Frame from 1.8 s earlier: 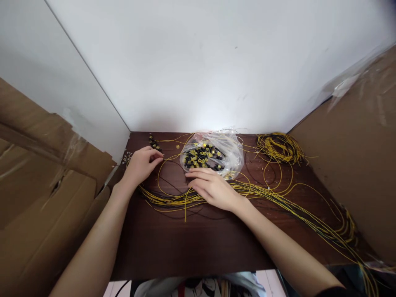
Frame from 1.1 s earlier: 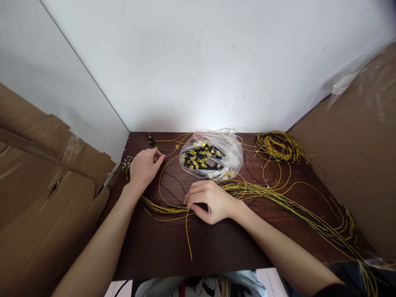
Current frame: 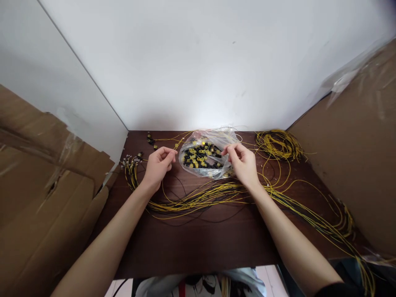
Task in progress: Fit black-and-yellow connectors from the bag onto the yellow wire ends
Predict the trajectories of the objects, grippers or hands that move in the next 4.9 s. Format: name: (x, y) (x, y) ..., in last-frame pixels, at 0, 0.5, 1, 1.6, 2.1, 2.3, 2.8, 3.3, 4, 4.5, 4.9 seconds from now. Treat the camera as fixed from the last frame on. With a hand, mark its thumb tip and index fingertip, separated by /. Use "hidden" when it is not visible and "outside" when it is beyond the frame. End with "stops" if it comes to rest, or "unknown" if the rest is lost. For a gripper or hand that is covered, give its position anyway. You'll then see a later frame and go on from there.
thin yellow wire: (236, 153) (218, 164) (203, 217) (206, 223) (208, 223) (208, 223) (208, 224) (208, 228) (207, 233) (209, 230) (210, 229)
small black-and-yellow connector: hidden (181, 154) (187, 157) (193, 159) (192, 160) (192, 160) (191, 159) (196, 165) (199, 171) (201, 167) (198, 162)
left hand: (179, 153)/(178, 155) (182, 154)/(181, 157) (189, 159)/(188, 158) (193, 161)/(193, 157) (194, 161)/(195, 157) (193, 160)/(195, 158) (192, 159)/(194, 155) (198, 166)/(199, 164) (201, 169)/(195, 172) (203, 171)/(204, 165) (198, 165)/(198, 162)
right hand: (230, 147)/(222, 150) (216, 166)/(213, 166) (210, 160)/(206, 158) (207, 159)/(200, 162) (203, 174)/(201, 183) (204, 174)/(201, 183) (204, 165)/(202, 167) (207, 163)/(203, 165) (200, 170)/(199, 178) (204, 164)/(206, 172) (212, 154)/(206, 166)

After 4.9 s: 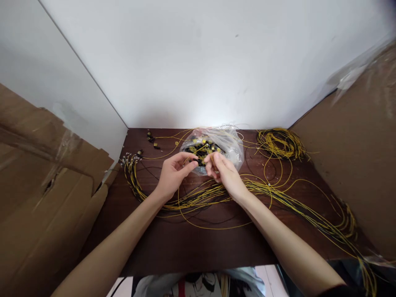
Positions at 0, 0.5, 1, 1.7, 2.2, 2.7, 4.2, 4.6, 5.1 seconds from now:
left hand: (199, 164)/(198, 160) (199, 163)/(197, 160) (199, 164)/(198, 161) (201, 168)/(202, 165) (200, 168)/(201, 164) (201, 168)/(201, 166) (199, 166)/(198, 164) (201, 169)/(203, 164) (201, 169)/(203, 167)
right hand: (213, 153)/(207, 164) (205, 161)/(204, 172) (204, 164)/(205, 175) (205, 164)/(210, 176) (205, 164)/(208, 175) (205, 164)/(206, 175) (205, 163)/(207, 168) (206, 167)/(207, 171) (205, 169)/(206, 172)

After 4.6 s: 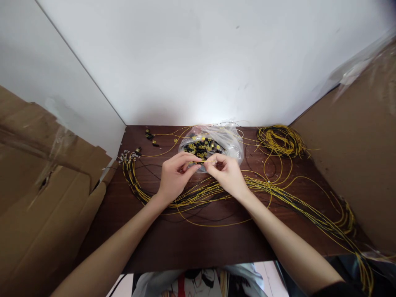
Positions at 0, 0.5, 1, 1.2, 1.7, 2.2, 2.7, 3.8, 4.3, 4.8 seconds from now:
small black-and-yellow connector: (202, 163) (201, 164) (198, 160) (196, 158) (199, 161) stops
right hand: (205, 164)/(207, 169) (204, 166)/(205, 169) (205, 162)/(204, 165) (204, 162)/(205, 166) (203, 163)/(202, 167) (206, 161)/(205, 162) (205, 159)/(205, 159) (210, 155)/(211, 155) stops

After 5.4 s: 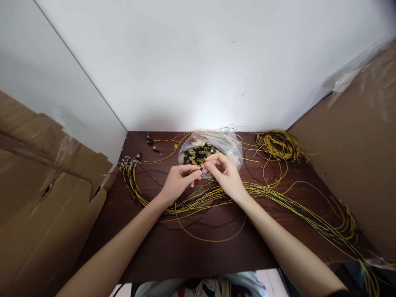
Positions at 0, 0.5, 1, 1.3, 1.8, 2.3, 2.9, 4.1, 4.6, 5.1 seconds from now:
thin yellow wire: (209, 241) (210, 242) (209, 244) (208, 242) (206, 241) (205, 236) (200, 237) (192, 230) (189, 225) (189, 220)
right hand: (206, 163)/(207, 163) (202, 167)/(203, 165) (203, 167)/(203, 168) (210, 159)/(210, 159) (208, 160)/(207, 163) (206, 161)/(205, 166) (209, 160)/(207, 165) (208, 162)/(207, 166) (210, 160)/(208, 164) (213, 158)/(210, 163)

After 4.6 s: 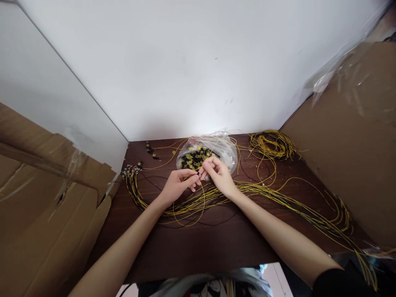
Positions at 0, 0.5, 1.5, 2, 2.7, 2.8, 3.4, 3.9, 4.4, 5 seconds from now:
thin yellow wire: (188, 225) (188, 220) (191, 202) (187, 199) (197, 194) (198, 194) (197, 194) (196, 193) stops
small black-and-yellow connector: (198, 173) (198, 173) (215, 168) (217, 162) (193, 167) stops
left hand: (201, 178)/(201, 180) (199, 174)/(201, 179) (165, 154)/(172, 154) (159, 153)/(165, 154) (192, 168)/(193, 165) (193, 170)/(194, 167) stops
right hand: (204, 164)/(203, 167) (207, 161)/(206, 167) (224, 151)/(223, 160) (229, 149)/(226, 158) (206, 167)/(206, 167) (203, 168)/(203, 169) stops

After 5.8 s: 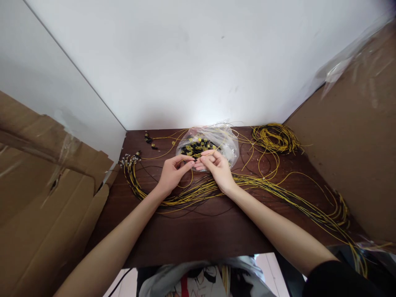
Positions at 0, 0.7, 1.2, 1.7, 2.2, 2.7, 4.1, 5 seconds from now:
thin yellow wire: (191, 181) (190, 179) (190, 177) (189, 177) (188, 175) (188, 174) (198, 160) (199, 159)

